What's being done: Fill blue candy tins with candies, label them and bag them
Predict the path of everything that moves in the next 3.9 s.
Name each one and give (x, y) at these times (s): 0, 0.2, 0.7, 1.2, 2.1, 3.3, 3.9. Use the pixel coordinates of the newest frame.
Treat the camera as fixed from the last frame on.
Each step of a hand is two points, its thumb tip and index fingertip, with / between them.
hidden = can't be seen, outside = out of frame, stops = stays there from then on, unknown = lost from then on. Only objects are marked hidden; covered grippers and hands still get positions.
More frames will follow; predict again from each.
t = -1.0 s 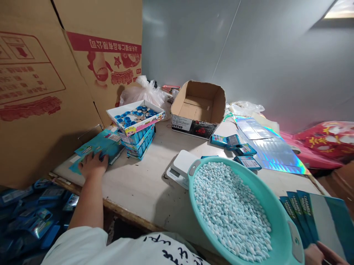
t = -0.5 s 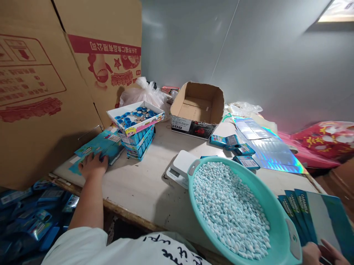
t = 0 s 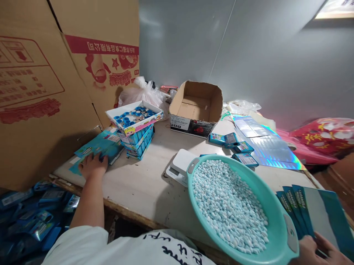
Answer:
white tray of blue caps: (134, 116) (134, 116) (134, 116) (134, 116) (134, 116) (164, 138) (167, 136)
left hand: (106, 154)/(100, 153) (106, 154)/(100, 152) (107, 154)/(100, 152) (104, 156)/(102, 156) (112, 144)/(104, 136) (176, 150)/(175, 149) (178, 150)/(176, 151)

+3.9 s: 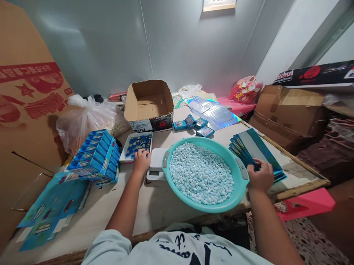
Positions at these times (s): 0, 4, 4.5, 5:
holographic label sheet: (200, 105) (198, 114) (201, 114) (203, 118)
left hand: (150, 154)/(150, 155) (146, 167)/(142, 167) (147, 167)/(142, 166) (142, 169)/(143, 167)
right hand: (252, 166)/(253, 160) (199, 123)/(202, 121) (196, 126)/(205, 119) (200, 112)/(204, 114)

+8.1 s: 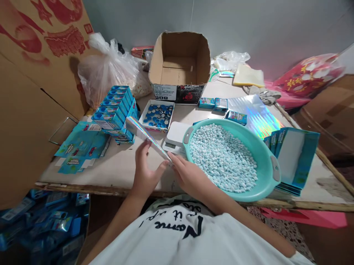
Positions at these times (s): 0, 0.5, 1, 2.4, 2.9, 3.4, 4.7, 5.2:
stack of blue candy tins: (117, 113) (117, 113) (117, 113) (118, 114) (118, 119) hidden (120, 138) (120, 138)
holographic label sheet: (149, 139) (160, 167) (161, 167) (158, 157) (173, 143) (181, 140) (155, 145) (152, 148)
left hand: (165, 162)/(149, 142) (163, 167)/(165, 156) (162, 167)/(166, 158) (129, 140)/(102, 136) (136, 144)/(111, 137) unknown
right hand: (177, 170)/(166, 153) (176, 167)/(166, 165) (176, 165)/(167, 162) (178, 162)/(172, 159) (192, 155)/(186, 153) (197, 156)/(194, 153) (184, 161)/(177, 154) (188, 168)/(178, 161)

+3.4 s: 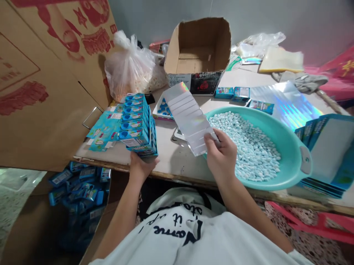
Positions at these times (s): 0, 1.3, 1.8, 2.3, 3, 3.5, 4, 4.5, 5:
holographic label sheet: (190, 118) (165, 119) (161, 118) (163, 111) (178, 139) (149, 123) stops
narrow silver label strip: hidden hidden hidden hidden (118, 134) (119, 132) (116, 134) (118, 143) (124, 145)
right hand: (206, 135)/(203, 133) (192, 138)/(186, 133) (195, 144)/(186, 138) (193, 144)/(184, 135) (190, 154)/(193, 140) (128, 133)/(126, 125) (130, 134)/(126, 125) (118, 146)/(116, 143) (125, 145)/(125, 137)

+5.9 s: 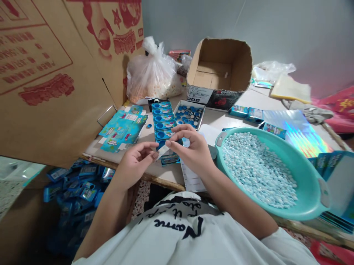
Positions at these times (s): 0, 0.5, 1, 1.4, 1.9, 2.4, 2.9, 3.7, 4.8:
holographic label sheet: (194, 171) (194, 171) (194, 171) (194, 171) (196, 157) (194, 151) (214, 163) (240, 202) (203, 164)
narrow silver label strip: (163, 150) (161, 145) (161, 144) (164, 143) stops
left hand: (159, 152)/(157, 146) (157, 142)/(155, 132) (154, 143)/(155, 131) (157, 145)/(155, 134) (163, 168)/(160, 170) (198, 180)/(191, 172) (204, 173)/(227, 164) (210, 165)/(229, 159) (152, 145)/(141, 143)
right hand: (166, 141)/(170, 144) (168, 139)/(170, 142) (169, 139)/(171, 143) (172, 140)/(178, 136) (200, 166)/(197, 160) (201, 176)/(205, 160) (232, 198)/(221, 182) (236, 180)/(242, 198) (209, 153)/(206, 146)

